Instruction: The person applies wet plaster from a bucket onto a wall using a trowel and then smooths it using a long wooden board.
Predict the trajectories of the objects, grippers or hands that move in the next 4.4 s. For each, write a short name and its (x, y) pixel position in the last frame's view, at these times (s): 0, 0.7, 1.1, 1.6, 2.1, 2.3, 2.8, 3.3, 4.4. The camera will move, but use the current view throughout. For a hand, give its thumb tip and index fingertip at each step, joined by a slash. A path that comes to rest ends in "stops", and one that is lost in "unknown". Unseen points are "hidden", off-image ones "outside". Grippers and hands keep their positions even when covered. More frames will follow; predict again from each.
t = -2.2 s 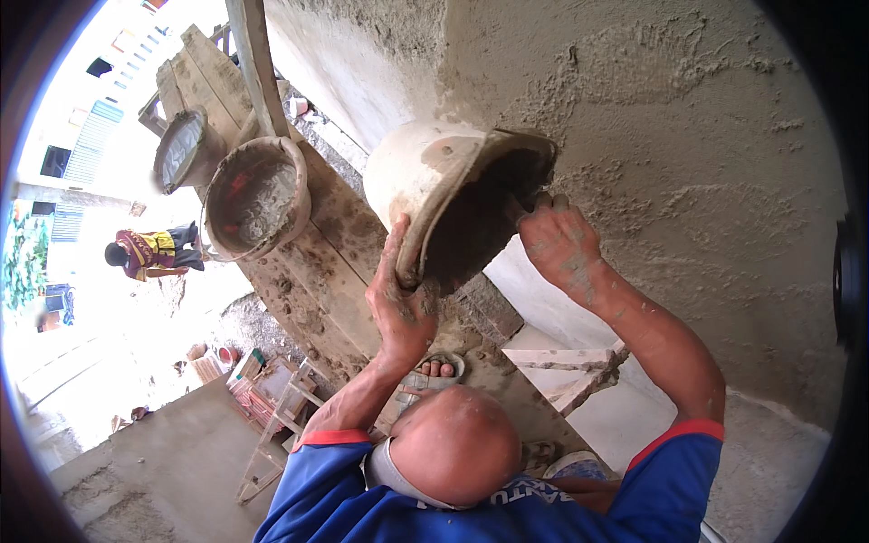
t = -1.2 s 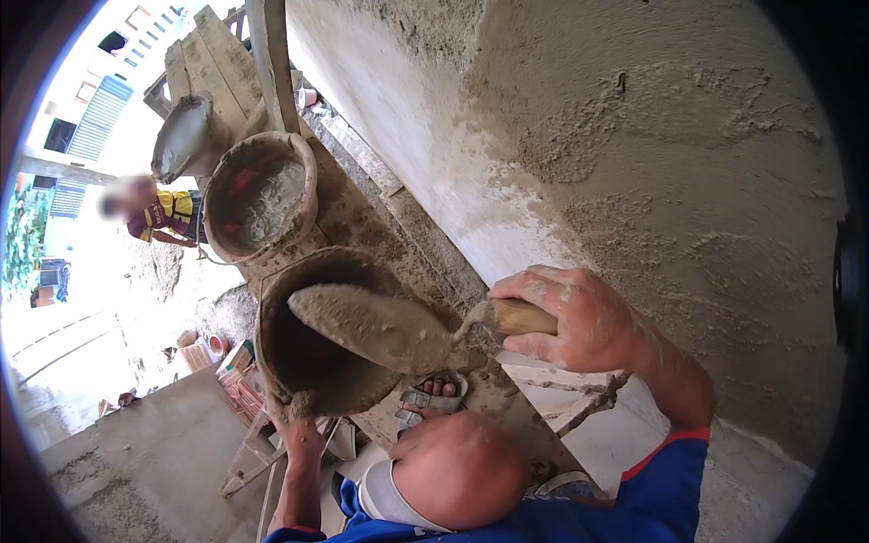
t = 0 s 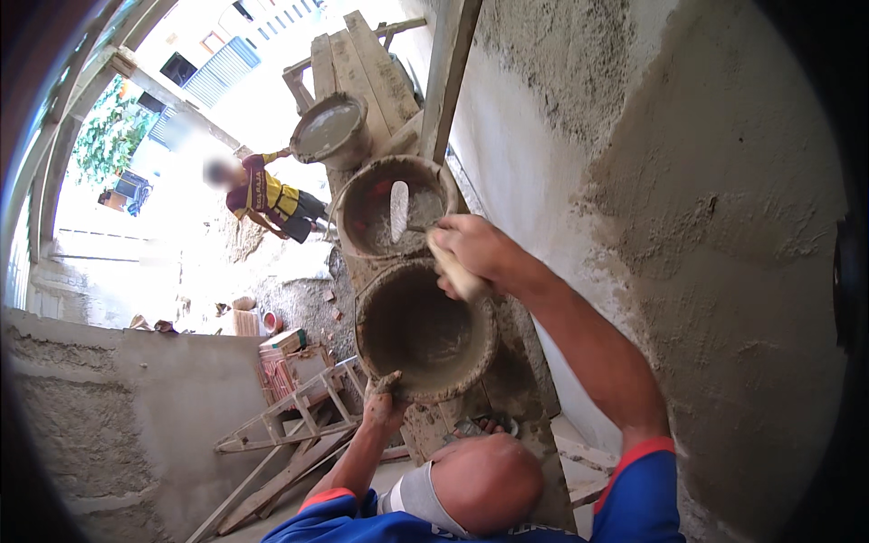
wooden-handled trowel: (426, 242) (409, 230) stops
long wooden screed board: (456, 27) (456, 27) outside hidden (681, 446) (648, 453) (594, 426) (613, 413) (626, 350)
left hand: (397, 375)/(396, 363) outside outside unknown
right hand: (437, 234)/(437, 237) (634, 387)/(640, 368) (644, 443)/(651, 424) unknown

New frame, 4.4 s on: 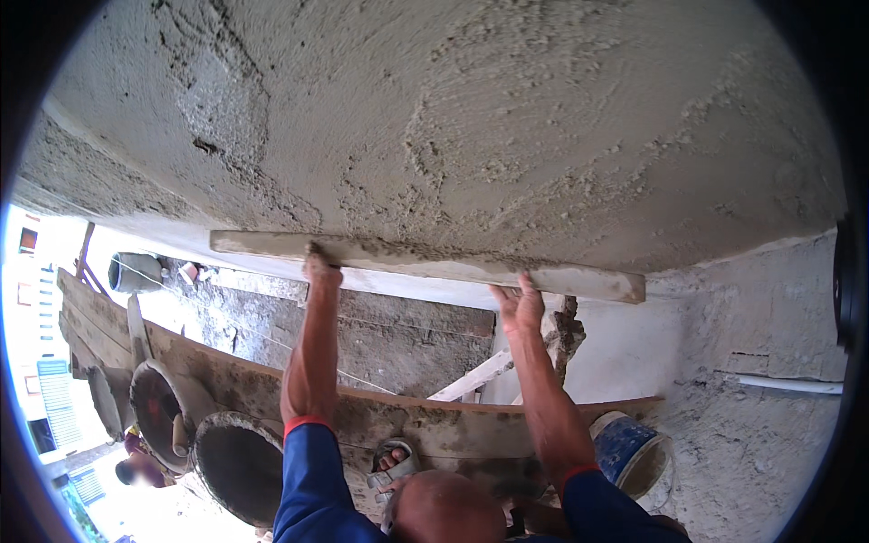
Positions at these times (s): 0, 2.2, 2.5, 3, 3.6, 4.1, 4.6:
long wooden screed board: (428, 262) (478, 202) (545, 220) (562, 73) hidden (828, 287) hidden
left hand: (316, 241)/(328, 237) (225, 159)/(238, 158) (363, 172)/(381, 167) (155, 70)/(184, 46) unknown
right hand: (531, 276)/(529, 271) (641, 247)/(607, 240) (702, 274)/(678, 263) (790, 197)/(738, 180) unknown

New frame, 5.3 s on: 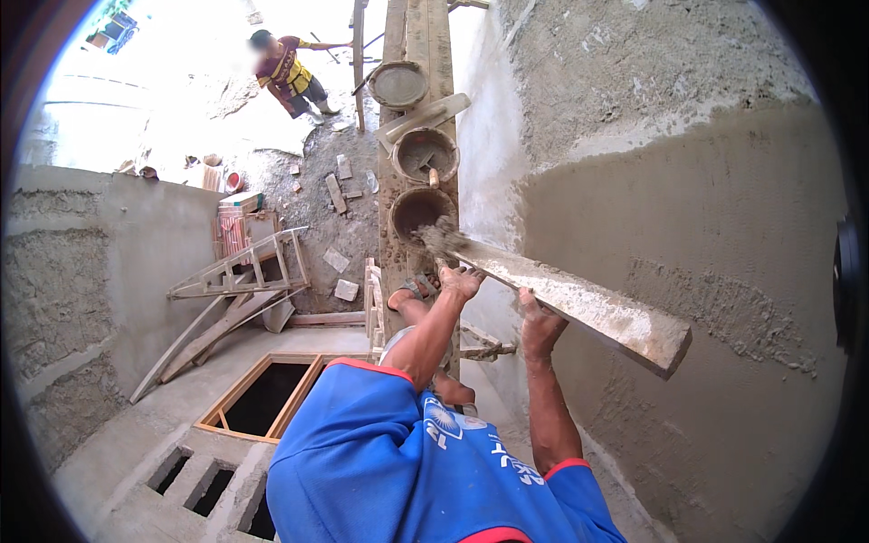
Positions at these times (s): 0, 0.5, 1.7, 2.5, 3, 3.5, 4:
long wooden screed board: (530, 280) (582, 374) (495, 277) (556, 309) (569, 295) (600, 366) (613, 362)
left hand: (441, 254)/(470, 259) (485, 256)/(499, 263) (495, 227)/(493, 227) (563, 248)/(557, 250) (572, 167)/(571, 169) (607, 242)/(601, 251) (623, 207)/(619, 216)
right hand: (527, 293)/(542, 282) (639, 465)/(671, 450) (494, 357)/(493, 351) (547, 415)/(548, 408) (573, 360)/(567, 365) (588, 452)/(583, 451) (606, 441)/(600, 441)

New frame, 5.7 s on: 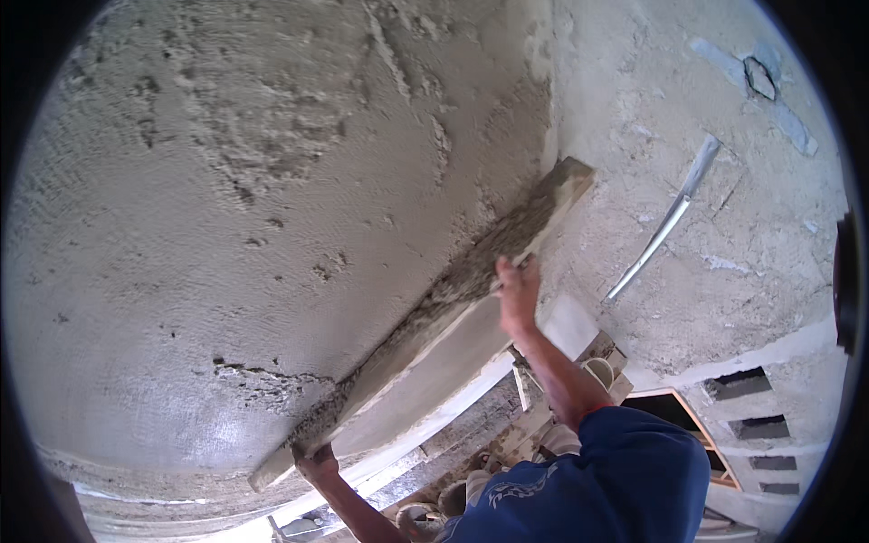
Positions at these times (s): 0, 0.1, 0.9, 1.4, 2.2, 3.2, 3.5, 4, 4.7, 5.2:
long wooden screed board: (421, 330) (425, 324) (369, 206) (493, 376) (482, 443) (442, 501) outside (431, 467) (521, 406) (510, 398)
left hand: (291, 447)/(297, 436) (291, 439)/(296, 427) (222, 407)/(228, 381) (397, 466)/(397, 452) (468, 497)/(469, 486) (466, 512)/(461, 498) (461, 516)/(462, 505) (462, 500)/(463, 489) (463, 477)/(462, 464) (443, 455)/(443, 448)
right hand: (497, 264)/(511, 255) (513, 242)/(526, 234) (614, 14)/(599, 13) (631, 203)/(616, 188) (501, 399)/(493, 380) outside outside outside (595, 306)/(581, 289) (576, 329)/(570, 330)

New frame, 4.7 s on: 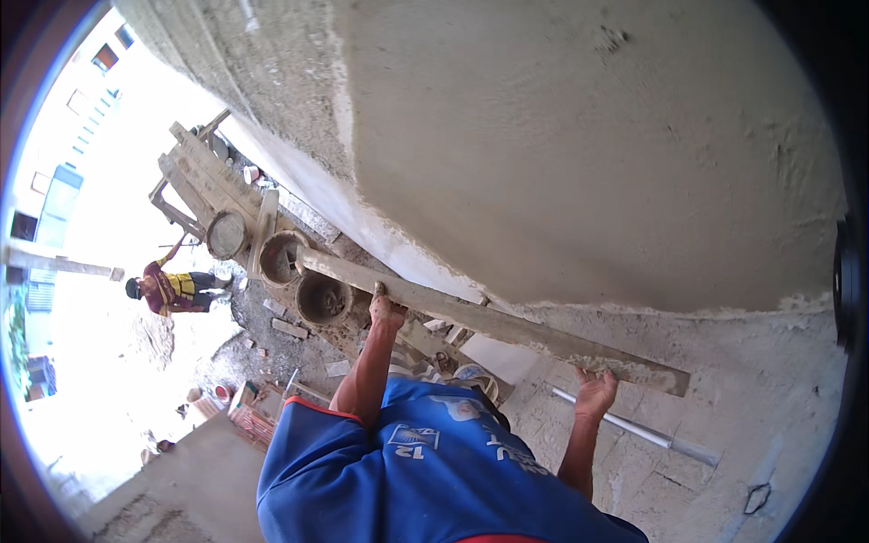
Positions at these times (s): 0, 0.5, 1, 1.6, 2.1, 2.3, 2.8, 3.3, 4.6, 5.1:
long wooden screed board: (489, 323) (461, 309) (455, 232) (593, 247) (546, 204) (628, 198) (552, 174) (736, 160) (766, 105) hidden
left hand: (376, 283)/(388, 278) (384, 254)/(388, 252) (363, 160)/(366, 159) (443, 139)/(451, 141) (377, 102)/(382, 103) (445, 93)/(458, 92) (375, 77)/(390, 76) (548, 51)/(536, 2) outside unknown
right hand: (607, 371)/(613, 355) (535, 358)/(530, 352) (523, 277)/(523, 276) (683, 320)/(675, 320) (625, 271)/(620, 291) (740, 310)/(725, 314) (661, 259)/(650, 274) (822, 320)/(809, 311) unknown

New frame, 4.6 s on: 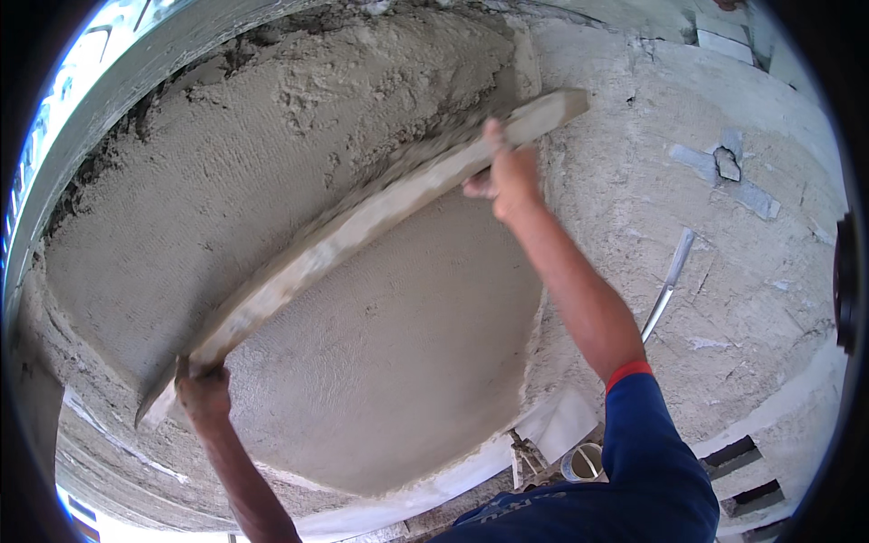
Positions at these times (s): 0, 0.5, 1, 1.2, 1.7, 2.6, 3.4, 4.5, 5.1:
long wooden screed board: (350, 231) (345, 164) (334, 78) (326, 72) (287, 161) (304, 55) (451, 280) (487, 466) (429, 532)
left hand: (218, 366)/(189, 350) (175, 292)/(176, 291) (158, 170)/(168, 174) (163, 154)/(169, 159) (98, 270)/(113, 268) (114, 151)/(122, 165) (247, 387)/(259, 375) (447, 525)/(454, 521) outside
right hand: (492, 122)/(489, 141) (520, 58)/(512, 77) (560, 11)/(556, 20) (557, 10)/(549, 23) (480, 77)/(465, 99) (534, 5)/(533, 16) (627, 172)/(610, 179) (549, 360)/(530, 343) outside

